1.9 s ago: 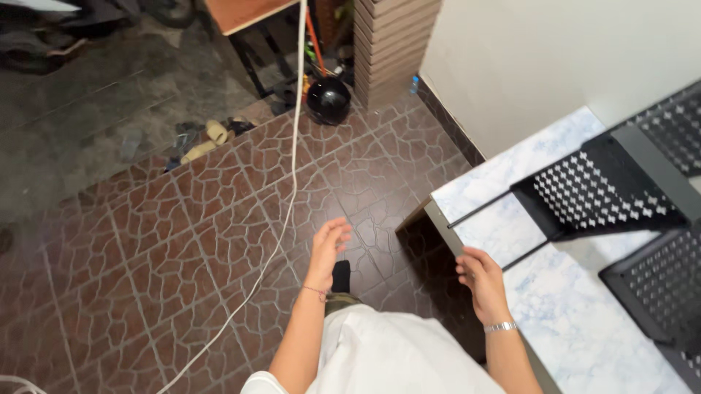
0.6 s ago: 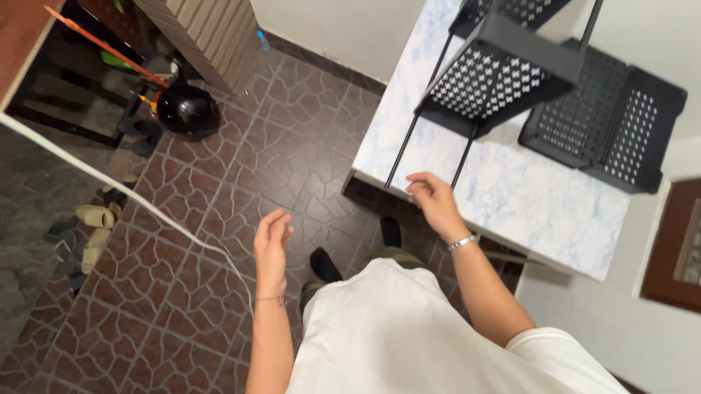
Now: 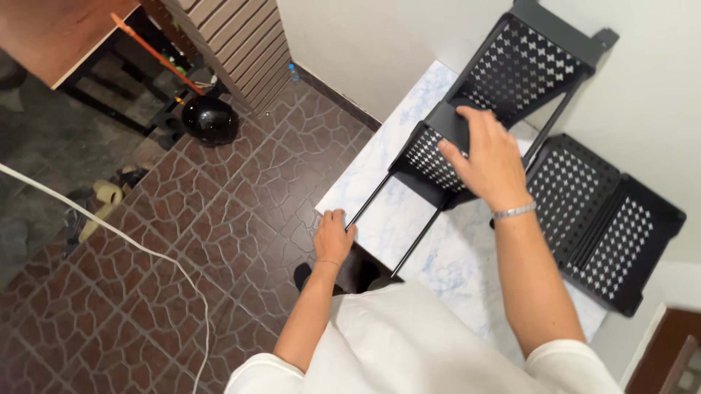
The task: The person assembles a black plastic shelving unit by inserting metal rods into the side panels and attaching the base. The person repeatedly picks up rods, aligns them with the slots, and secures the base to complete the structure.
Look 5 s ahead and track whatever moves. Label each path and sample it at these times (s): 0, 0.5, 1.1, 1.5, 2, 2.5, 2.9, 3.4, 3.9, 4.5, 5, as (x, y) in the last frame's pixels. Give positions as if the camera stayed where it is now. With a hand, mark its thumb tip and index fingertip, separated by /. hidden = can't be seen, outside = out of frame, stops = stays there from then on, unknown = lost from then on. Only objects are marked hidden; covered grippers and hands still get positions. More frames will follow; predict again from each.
black metal rod: (369, 201) (369, 197) (367, 200) (367, 201) (360, 203) (358, 206) stops
left hand: (351, 225)/(341, 213) (349, 229)/(342, 227) (345, 230)/(339, 226) (340, 235)/(336, 230) (335, 230)/(339, 240) (338, 241)/(330, 234) (338, 237)/(332, 235) (329, 232)/(333, 241) (337, 242)/(326, 231) (326, 233)/(334, 241) (333, 240)/(326, 237)

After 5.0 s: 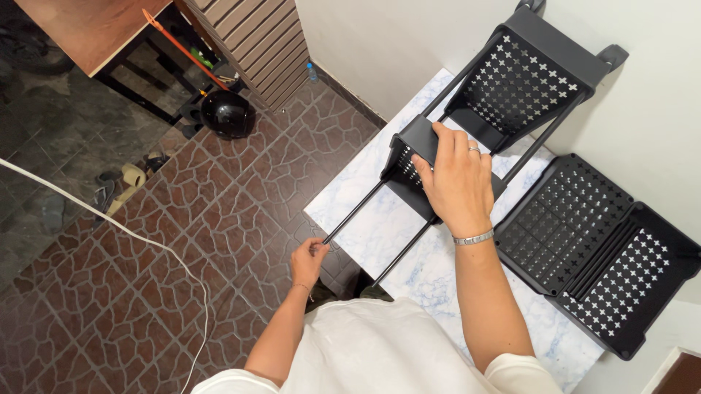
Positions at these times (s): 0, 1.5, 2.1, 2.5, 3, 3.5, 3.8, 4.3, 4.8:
black metal rod: (354, 211) (353, 212) (354, 211) (350, 213) (345, 212) (322, 203) (317, 198) (333, 181) (338, 179)
left hand: (328, 245)/(321, 241) (319, 236)/(328, 247) (322, 240)/(323, 244) (315, 237)/(322, 241) (309, 240)/(317, 245) (286, 215)/(284, 209) (314, 192)/(312, 182) (333, 182)/(332, 174) (337, 174)/(339, 166)
right hand: (415, 160)/(437, 127) (413, 160)/(435, 127) (414, 159)/(436, 125) (415, 159)/(437, 126) (415, 160)/(437, 127) (412, 160)/(434, 127) (410, 162)/(434, 131) (411, 169)/(442, 138) (382, 218)/(409, 210)

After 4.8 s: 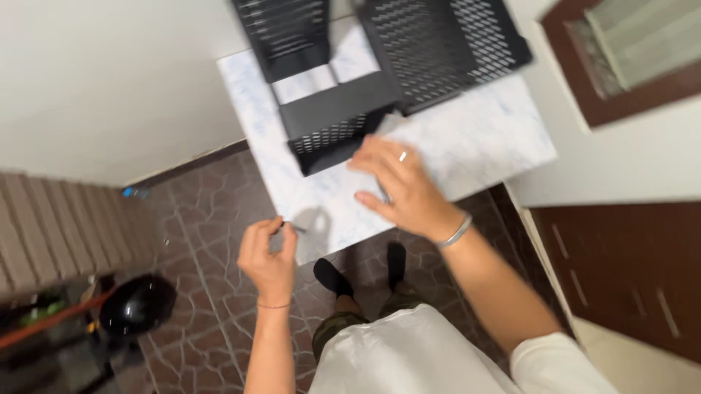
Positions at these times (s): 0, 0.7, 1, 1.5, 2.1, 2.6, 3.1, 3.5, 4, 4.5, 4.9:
black metal rod: (294, 227) (531, 296) (604, 336) (643, 383) (537, 345) (483, 310) (549, 280) (604, 234) (633, 201) (595, 115) (540, 45)
left hand: (288, 225)/(280, 220) (524, 270)/(520, 264) (582, 295)/(574, 284) outside unknown
right hand: (356, 197)/(357, 168) (538, 319)/(531, 300) (627, 376)/(620, 348) outside/(654, 388) (563, 353)/(553, 344) (507, 314)/(499, 307) (547, 273)/(551, 265) (608, 250)/(605, 234) (660, 199)/(653, 194) (583, 127)/(576, 121) (539, 60)/(539, 52)

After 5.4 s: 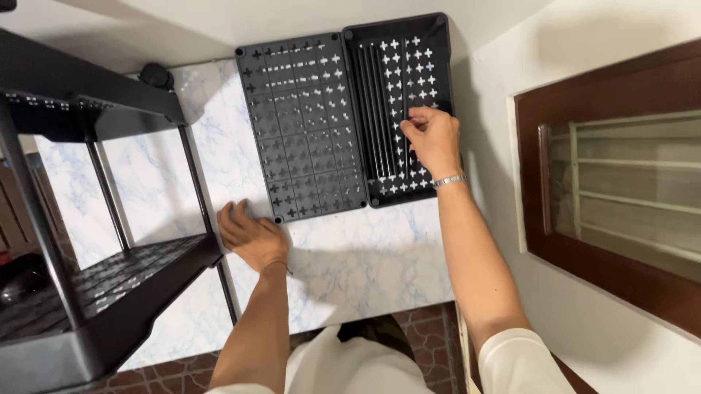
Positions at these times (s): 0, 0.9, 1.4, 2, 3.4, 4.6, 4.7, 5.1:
left hand: (258, 221)/(241, 202) (259, 222)/(242, 203) (260, 222)/(242, 202) (261, 222)/(243, 203) (261, 221)/(243, 203) (262, 271)/(263, 260) (260, 335)/(263, 326) outside
right hand: (404, 123)/(412, 112) (396, 122)/(403, 105) (394, 122)/(400, 105) (396, 119)/(399, 106) (407, 116)/(406, 104) (370, 302)/(366, 297) (365, 298)/(362, 294) (304, 335)/(300, 327)

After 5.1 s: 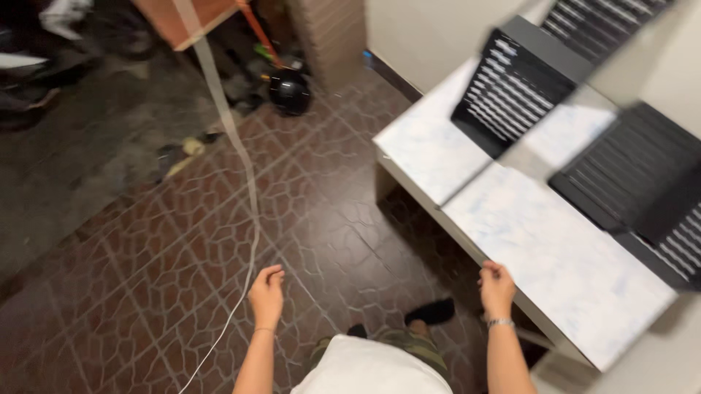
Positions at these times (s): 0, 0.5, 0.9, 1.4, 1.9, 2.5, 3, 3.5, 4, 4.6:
black plastic shelving unit: (548, 60) (548, 60) (548, 60) (548, 60) (548, 60) (548, 60) (548, 60) (548, 60) (548, 60) (562, 70)
left hand: (276, 272)/(279, 267) (207, 318)/(211, 308) (202, 312)/(206, 302) (255, 223)/(259, 217) (295, 182)/(298, 178) (296, 121)/(302, 120) (337, 106)/(343, 109) (425, 100)/(432, 104) (552, 70)/(583, 47) (541, 67)/(591, 46)
right hand: (484, 270)/(484, 265) (326, 301)/(323, 295) (354, 260)/(351, 255) (378, 181)/(374, 179) (407, 154)/(404, 154) (371, 124)/(369, 125) (382, 181)/(384, 181) (440, 227)/(444, 226) (440, 219)/(444, 223) (450, 206)/(441, 202)

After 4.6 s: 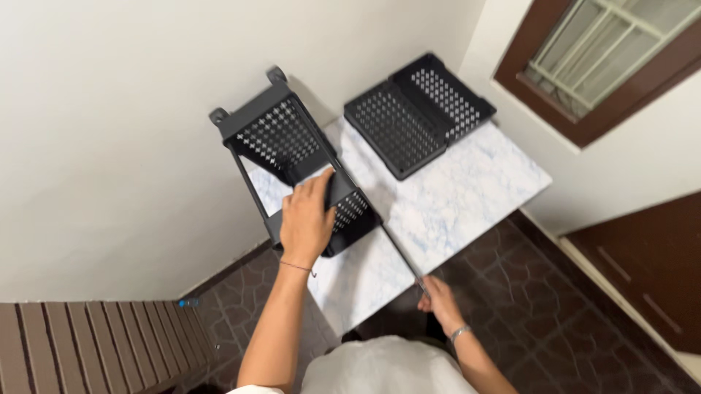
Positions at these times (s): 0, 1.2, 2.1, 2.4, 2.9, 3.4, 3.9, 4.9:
black plastic shelving unit: (294, 166) (315, 177) (319, 181) (324, 186) (330, 194) (323, 188) (311, 180) (300, 192)
black metal rod: (403, 257) (436, 211) (436, 221) (436, 221) (436, 221) (436, 221) (436, 221) (409, 216)
left hand: (333, 210)/(328, 169) (300, 254)/(281, 241) (281, 233)/(290, 229) (280, 237)/(296, 240) (280, 237)/(298, 244) (278, 237)/(294, 238) (283, 221)/(270, 214) (394, 182)/(385, 170)
right hand: (426, 278)/(416, 284) (453, 224)/(452, 235) (385, 163)/(380, 169) (380, 160)/(380, 178) (379, 161)/(386, 178) (376, 157)/(379, 177) (414, 172)/(404, 181) (423, 228)/(412, 239)

